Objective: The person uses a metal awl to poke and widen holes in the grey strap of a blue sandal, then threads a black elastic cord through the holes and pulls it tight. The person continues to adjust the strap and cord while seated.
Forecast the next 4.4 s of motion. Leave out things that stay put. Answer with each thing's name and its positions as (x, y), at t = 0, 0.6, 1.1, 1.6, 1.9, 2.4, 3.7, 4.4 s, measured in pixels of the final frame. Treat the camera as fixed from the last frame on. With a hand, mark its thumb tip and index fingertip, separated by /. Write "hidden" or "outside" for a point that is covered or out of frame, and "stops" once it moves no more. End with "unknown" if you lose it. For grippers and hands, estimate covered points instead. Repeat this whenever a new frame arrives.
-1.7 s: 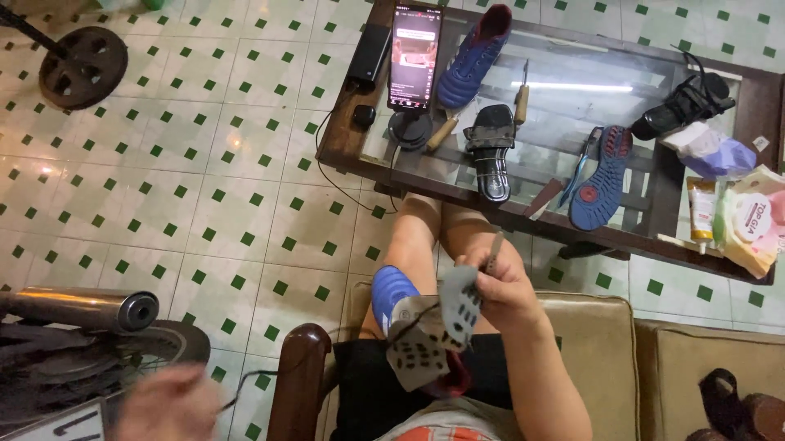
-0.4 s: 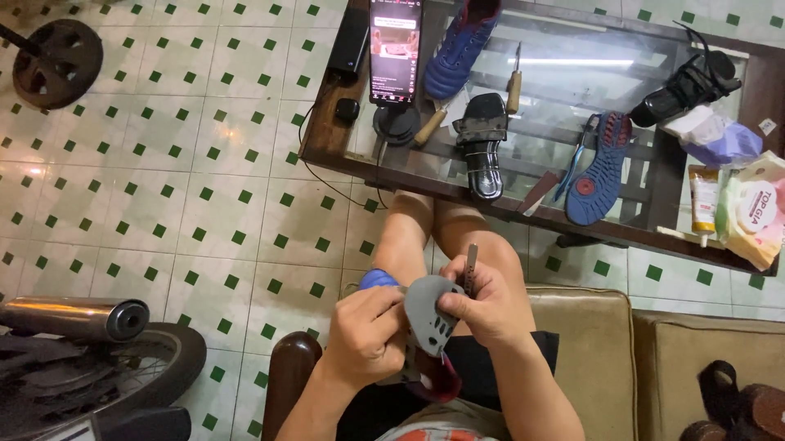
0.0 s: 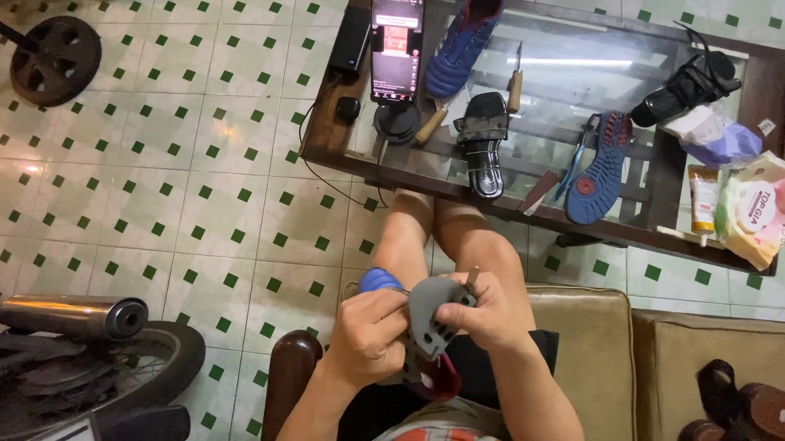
grey perforated insole: (432, 321) (422, 312) (421, 307) (423, 305) (422, 309) (406, 296) (394, 289) (398, 291)
black cord: (399, 290) hidden hidden hidden hidden hidden (415, 289) hidden
metal tweezers: (471, 282) (462, 270) (463, 269) (459, 262) (444, 253) hidden hidden hidden
left hand: (386, 325)/(410, 315) (385, 309)/(408, 304) (384, 305)/(397, 303) (385, 304)/(394, 306) (383, 308)/(387, 314) (381, 301)/(389, 303) (394, 295)/(388, 325) (404, 302)/(416, 307)
right hand: (437, 310)/(444, 308) (438, 287)/(435, 299) (433, 292)/(429, 291) (432, 285)/(430, 288) (433, 291)/(426, 277) (425, 284)/(423, 273) (427, 294)/(421, 289) (417, 309)/(415, 286)

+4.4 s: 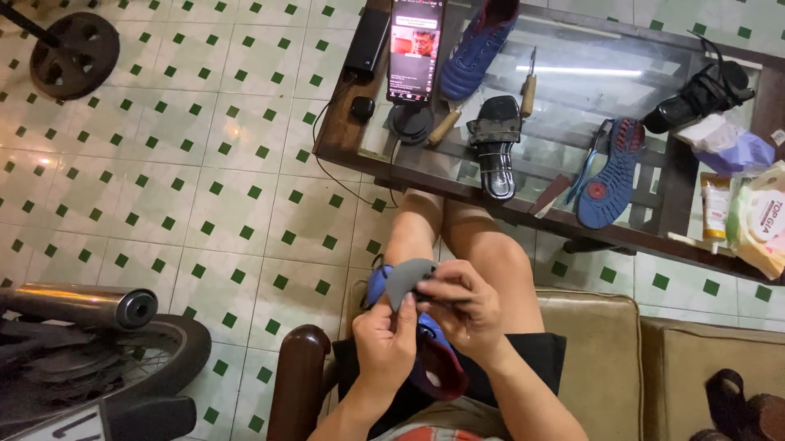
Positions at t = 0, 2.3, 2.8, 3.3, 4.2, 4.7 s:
grey perforated insole: (405, 288) (330, 280) (334, 280) (374, 283) (385, 261) (390, 261)
black cord: hidden hidden hidden (513, 298) (400, 274) (398, 271)
left hand: (410, 299)/(422, 305) (291, 278)/(287, 298) (297, 270)/(301, 288) (345, 276)/(338, 276) (365, 257)/(364, 284) (372, 264)/(384, 259)

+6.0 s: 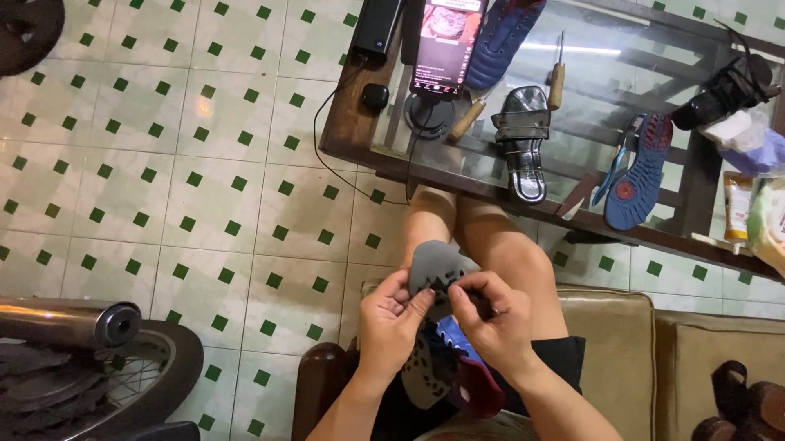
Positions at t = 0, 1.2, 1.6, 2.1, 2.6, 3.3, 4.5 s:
grey perforated insole: (438, 277) (426, 303) (425, 318) (414, 331) (419, 329) (422, 330) (427, 333)
black cord: (444, 292) (461, 304) (468, 292) (455, 286) (461, 284) (464, 288) (465, 290)
metal tweezers: hidden (551, 259) (522, 301) (480, 322) (489, 316) (479, 328) (476, 344)
left hand: (433, 291)/(432, 270) (417, 285)/(413, 290) (402, 300)/(406, 310) (403, 327)/(405, 320) (406, 318)/(408, 317) (399, 313)/(412, 317) (402, 311)/(417, 321)
right hand: (454, 289)/(458, 292) (581, 243)/(548, 249) (529, 298)/(501, 293) (490, 327)/(461, 314) (499, 322)/(472, 310) (458, 335)/(461, 317) (456, 343)/(461, 332)

